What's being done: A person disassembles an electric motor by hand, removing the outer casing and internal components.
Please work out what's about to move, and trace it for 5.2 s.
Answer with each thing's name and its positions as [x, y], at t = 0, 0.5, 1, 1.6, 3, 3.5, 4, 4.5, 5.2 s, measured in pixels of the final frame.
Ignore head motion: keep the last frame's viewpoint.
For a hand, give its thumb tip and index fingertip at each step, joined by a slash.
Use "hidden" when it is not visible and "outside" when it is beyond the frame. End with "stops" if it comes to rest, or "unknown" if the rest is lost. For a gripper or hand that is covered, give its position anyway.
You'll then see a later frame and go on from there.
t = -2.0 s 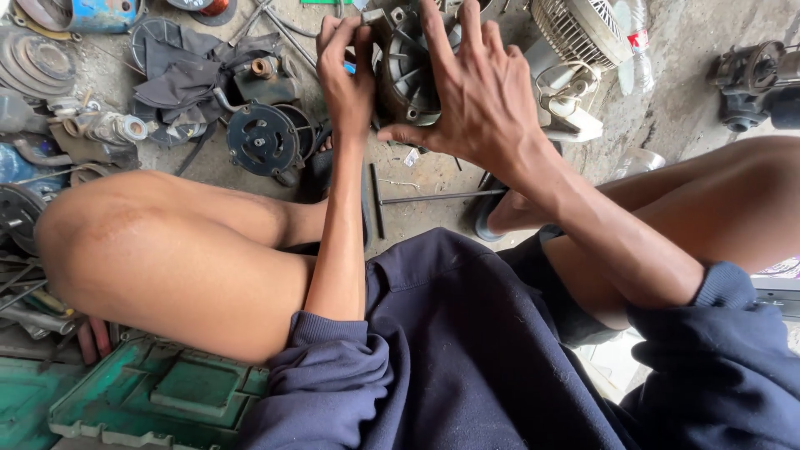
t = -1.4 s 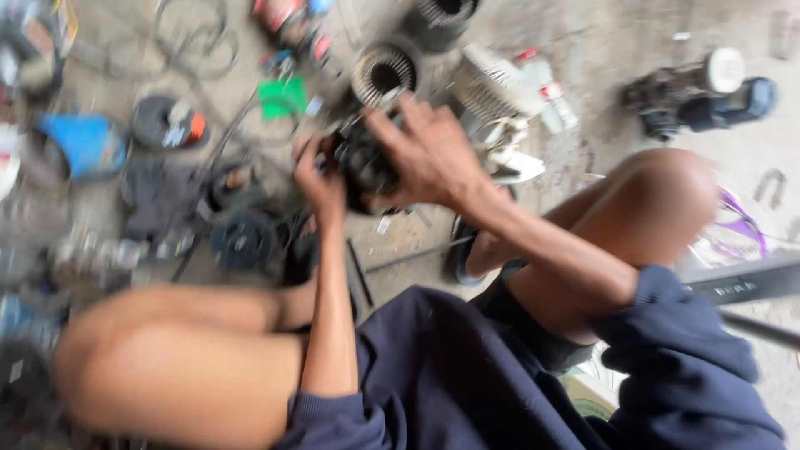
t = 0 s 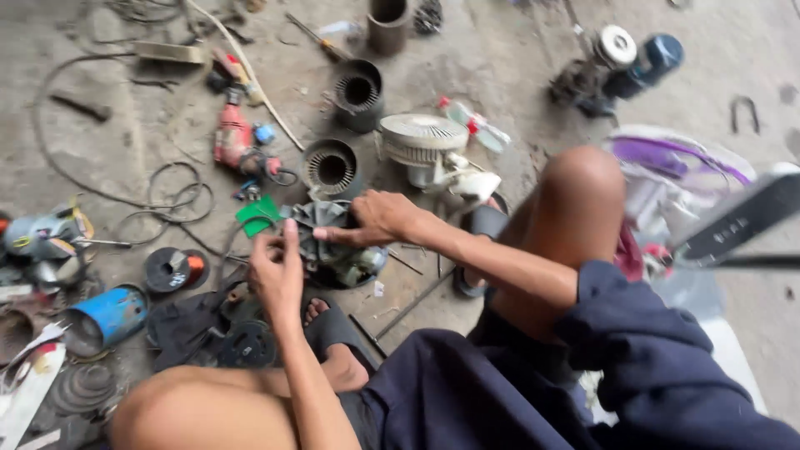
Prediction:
electric motor with black finned fan: [325, 241] [336, 244] [336, 250] [331, 255] [325, 259] [315, 263] [318, 263] [323, 268] [335, 258]
left hand: [291, 224]/[288, 243] [294, 224]/[292, 247] [311, 229]/[294, 252] [306, 241]/[305, 268] [308, 249]/[296, 287] [307, 249]/[298, 288] [302, 256]/[286, 275] [306, 253]/[291, 262] [314, 271]/[284, 262]
right hand: [318, 236]/[369, 231] [325, 226]/[370, 231] [325, 239]/[371, 239] [330, 240]/[385, 240] [336, 233]/[384, 237] [319, 243]/[340, 213] [330, 241]/[339, 198] [329, 247]/[359, 223] [372, 223]/[367, 203]

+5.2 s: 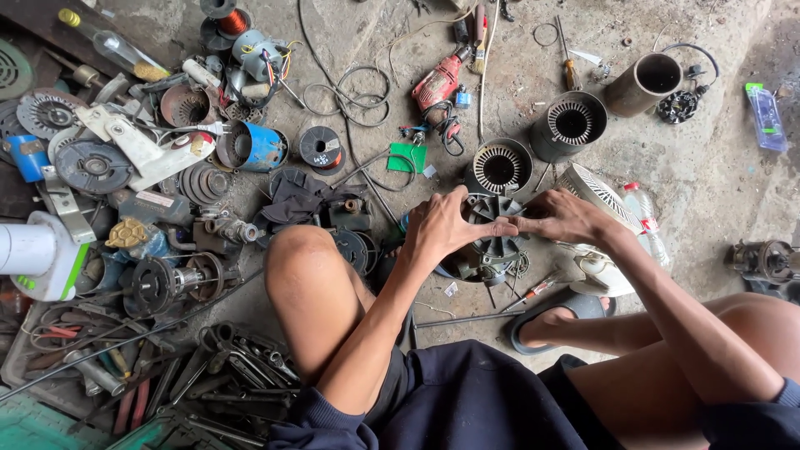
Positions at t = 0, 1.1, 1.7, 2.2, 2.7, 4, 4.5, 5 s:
left hand: [514, 232]/[467, 206] [507, 218]/[461, 237] [499, 217]/[461, 242] [506, 210]/[459, 229] [508, 216]/[463, 212] [519, 252]/[469, 189] [518, 255]/[475, 191] [507, 256]/[471, 195]
right hand: [529, 228]/[530, 209] [510, 209]/[537, 243] [510, 214]/[531, 204] [519, 214]/[540, 225] [508, 217]/[530, 192] [505, 224]/[534, 241] [503, 212]/[536, 247] [489, 263]/[511, 183]

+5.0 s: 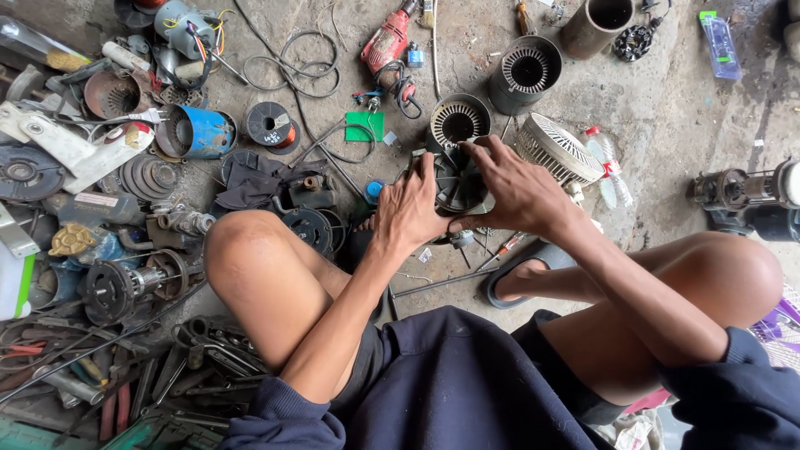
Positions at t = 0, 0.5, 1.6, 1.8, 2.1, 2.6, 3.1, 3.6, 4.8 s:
left hand: [471, 217]/[429, 158] [464, 230]/[435, 170] [337, 276]/[338, 278] [410, 235]/[408, 248] [436, 175]/[426, 176] [438, 182]/[436, 208] [470, 151]/[436, 188] [486, 161]/[441, 188] [480, 159]/[440, 198]
right hand: [452, 227]/[468, 141] [464, 224]/[463, 153] [470, 218]/[457, 143] [502, 204]/[457, 145] [503, 195]/[479, 129] [472, 166]/[501, 186] [474, 168]/[503, 202] [479, 169]/[508, 203] [484, 169]/[510, 166]

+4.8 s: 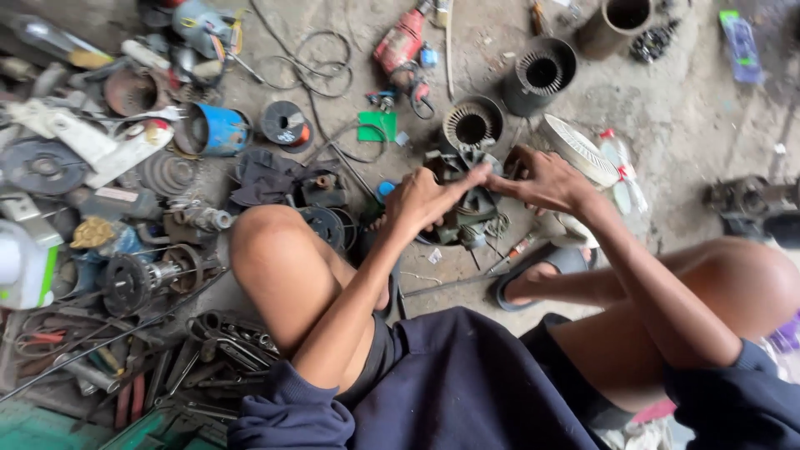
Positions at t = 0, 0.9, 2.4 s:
left hand: [481, 171]/[442, 207] [475, 170]/[433, 179] [480, 191]/[444, 179]

